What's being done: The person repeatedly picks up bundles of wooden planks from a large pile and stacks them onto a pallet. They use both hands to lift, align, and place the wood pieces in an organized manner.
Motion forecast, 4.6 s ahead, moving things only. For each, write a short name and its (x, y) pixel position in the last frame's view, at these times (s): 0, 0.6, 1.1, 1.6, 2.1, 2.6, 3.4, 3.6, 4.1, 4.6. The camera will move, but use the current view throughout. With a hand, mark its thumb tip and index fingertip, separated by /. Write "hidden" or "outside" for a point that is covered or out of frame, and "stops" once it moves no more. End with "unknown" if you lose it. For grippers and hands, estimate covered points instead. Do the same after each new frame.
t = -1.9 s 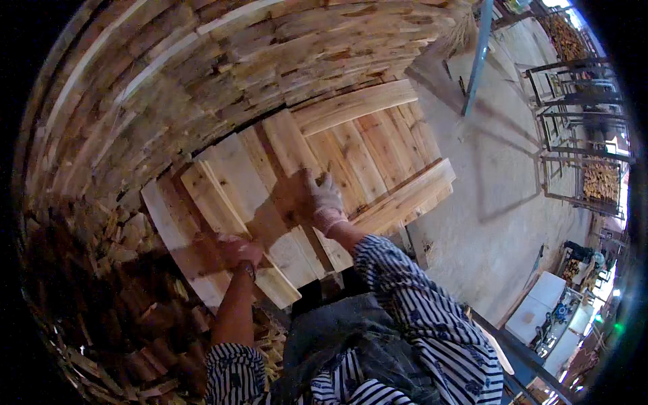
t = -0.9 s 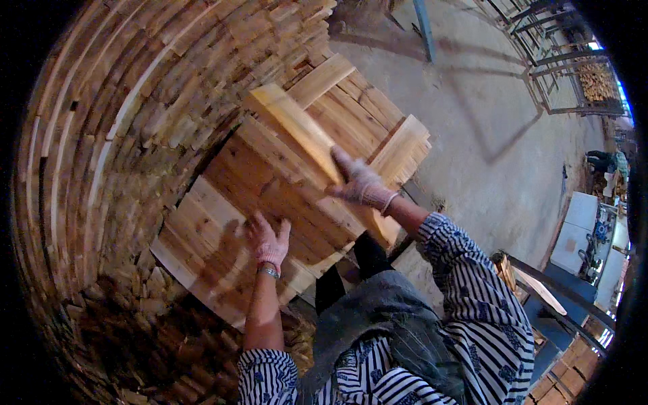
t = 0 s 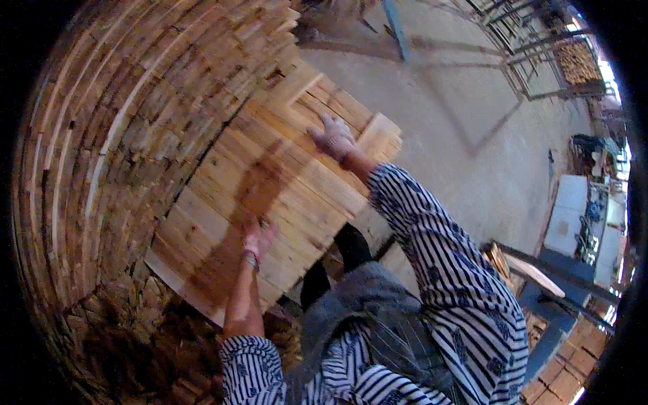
yellowish wooden plank: (318, 140) (195, 306) stops
left hand: (285, 227)/(261, 215) (341, 223)/(336, 207) (356, 234)/(341, 218) (255, 336)/(238, 317) outside outside outside outside outside outside
right hand: (313, 132)/(321, 123) (272, 176)/(272, 162) (258, 153)/(254, 143) (171, 218)/(172, 211) outside outside outside outside outside outside

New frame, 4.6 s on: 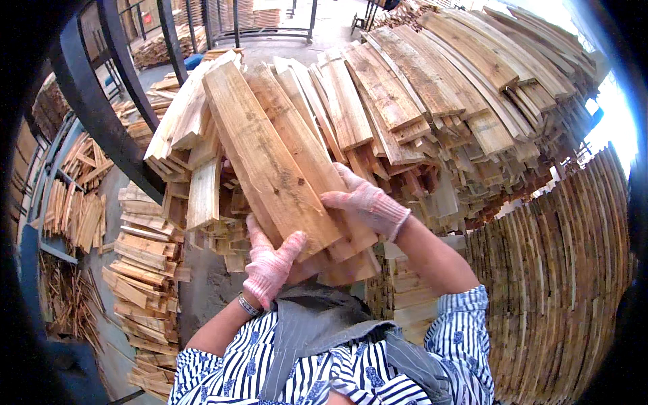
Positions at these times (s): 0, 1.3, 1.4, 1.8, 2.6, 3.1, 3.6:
bundle of rough wooden planks: (283, 167) (443, 182) (436, 199) (446, 248) (397, 263) (391, 253) (397, 257)
left hand: (292, 229)/(266, 212) (391, 224)/(399, 212) (385, 233)/(397, 223) (396, 245)/(411, 230) (396, 259)/(389, 251) (385, 248)/(384, 226) (392, 257)/(387, 241)
right hand: (323, 199)/(323, 172) (425, 258)/(462, 251) (423, 266)/(453, 262) (412, 277)/(429, 280) (401, 334)/(413, 346) (412, 341)/(419, 348) (416, 360)/(427, 365)

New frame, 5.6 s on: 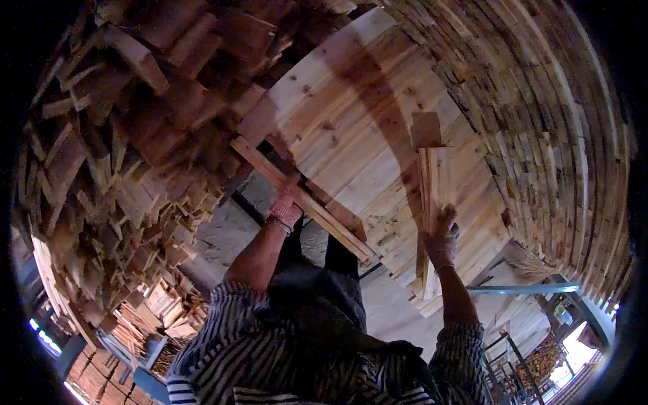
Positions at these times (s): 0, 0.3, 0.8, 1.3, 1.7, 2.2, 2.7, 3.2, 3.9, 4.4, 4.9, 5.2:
bundle of rough wooden planks: (433, 218) (438, 218) (434, 220) (439, 266) (391, 318) (387, 299) (440, 265) (437, 260) (437, 261) (437, 261) (437, 261) (432, 264)
light brown wooden plank: (302, 196) (294, 204) (296, 207) (294, 212) (309, 180) (347, 170) (382, 217) (387, 151) (414, 80) (419, 81) stops
reddish wooden plank: (299, 202) (292, 209) (292, 212) (285, 217) (297, 178) (335, 163) (368, 227) (363, 183) (363, 183) (363, 183) (363, 183) (354, 184)
pale wooden plank: hidden hidden hidden hidden hidden hidden hidden hidden (478, 240) (486, 195) stops
left hand: (293, 183)/(294, 172) (285, 189)/(288, 183) (280, 186)/(286, 184) (286, 191)/(282, 185) (304, 180)/(316, 168) (352, 162)/(352, 160) (367, 230)/(413, 205) (381, 161)/(417, 149) (410, 104)/(432, 82) (411, 98)/(438, 82) (380, 164)/(409, 137) (347, 182)/(362, 173)
right hand: (425, 234)/(449, 212) (427, 233)/(452, 213) (424, 231)/(446, 210) (426, 265)/(455, 263) (401, 316)/(398, 320) (397, 299)/(392, 305) (423, 273)/(451, 267) (421, 277)/(447, 264) (463, 264)/(489, 245) (482, 203)/(487, 185) (449, 236)/(478, 223) (417, 274)/(449, 267)

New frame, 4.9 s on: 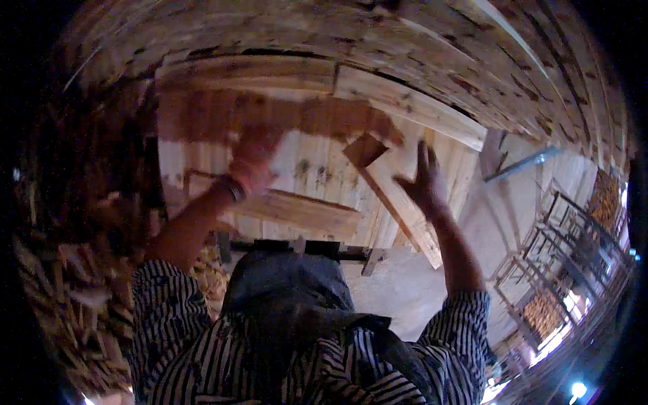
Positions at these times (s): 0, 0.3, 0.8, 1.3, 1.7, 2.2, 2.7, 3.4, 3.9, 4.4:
bundle of rough wooden planks: (407, 208) (412, 206) (416, 204) (410, 204) (404, 225) (382, 226) hidden hidden hidden hidden
reddish wooden plank: (275, 207) (276, 206) (250, 213) (238, 215) (238, 219) (234, 210) (254, 228) hidden hidden hidden
knotty tan wooden plank: hidden hidden hidden hidden hidden (380, 238) (420, 226) hidden hidden hidden
smooth tan wooden plank: hidden hidden hidden hidden hidden (378, 222) (353, 221) (132, 304) outside (144, 402)
left hand: (279, 175)/(281, 132) (273, 205)/(280, 186) (241, 209)/(244, 185) (229, 217)/(231, 190) (234, 227)/(235, 196) (231, 225)/(232, 191) (275, 252)/(260, 225) (270, 353)/(208, 321) outside (183, 399)/(185, 393)
right hand: (401, 179)/(424, 143) (403, 224)/(431, 198) (405, 218)/(433, 190) (404, 219)/(429, 195) (409, 242)/(419, 211) (385, 231)/(382, 206) (370, 254)/(376, 217) (287, 323)/(262, 300) outside/(162, 402) outside/(154, 394)

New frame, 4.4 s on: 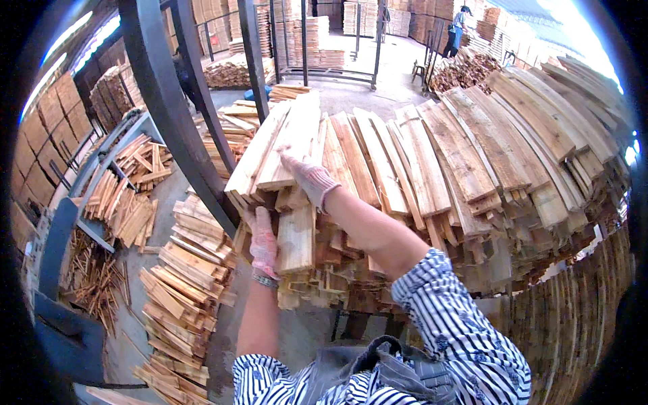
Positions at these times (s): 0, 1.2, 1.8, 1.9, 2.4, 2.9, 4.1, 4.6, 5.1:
thick bundle of mixed planks: (289, 167) (333, 161) (351, 182) (357, 204) (366, 220) (341, 251) (504, 286) (450, 336) (451, 364)
left hand: (262, 209)/(245, 205) (305, 147)/(299, 143) (340, 187)/(328, 167) (345, 218)/(329, 191) (352, 218)/(349, 212) (322, 246)/(331, 241) (477, 314)/(488, 308) (439, 325)/(439, 330) (458, 353)/(453, 361)
right hand: (282, 159)/(290, 162) (347, 158)/(342, 148) (369, 166)/(360, 166) (393, 183)/(374, 184) (410, 218)/(384, 229) (380, 326)/(397, 269) (485, 334)/(516, 343) (441, 355)/(448, 350) (480, 376)/(472, 384)

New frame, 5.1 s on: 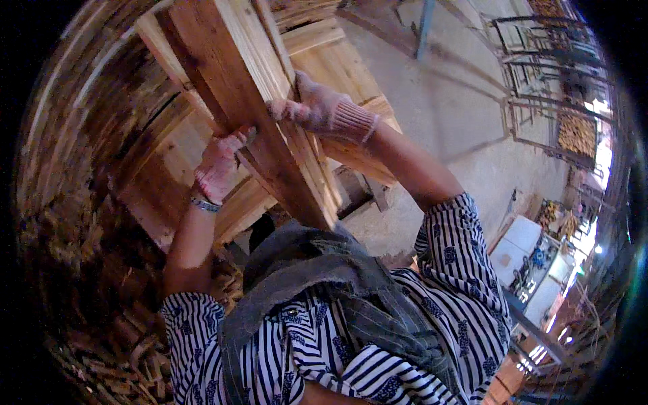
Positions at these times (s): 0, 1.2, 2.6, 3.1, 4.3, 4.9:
thick bundle of mixed planks: (253, 106) (282, 128) (246, 144) (218, 166) (181, 196) (171, 201)
left hand: (241, 135)/(252, 125) (203, 191)/(186, 190) (226, 170)/(184, 172) (173, 221)/(151, 219) (157, 224)/(141, 226) (149, 237)/(136, 237)
right hand: (270, 106)/(279, 86) (278, 141)/(290, 111) (239, 159)/(258, 124) (235, 151)/(253, 125) (215, 167)/(227, 135) (197, 182)/(215, 147)

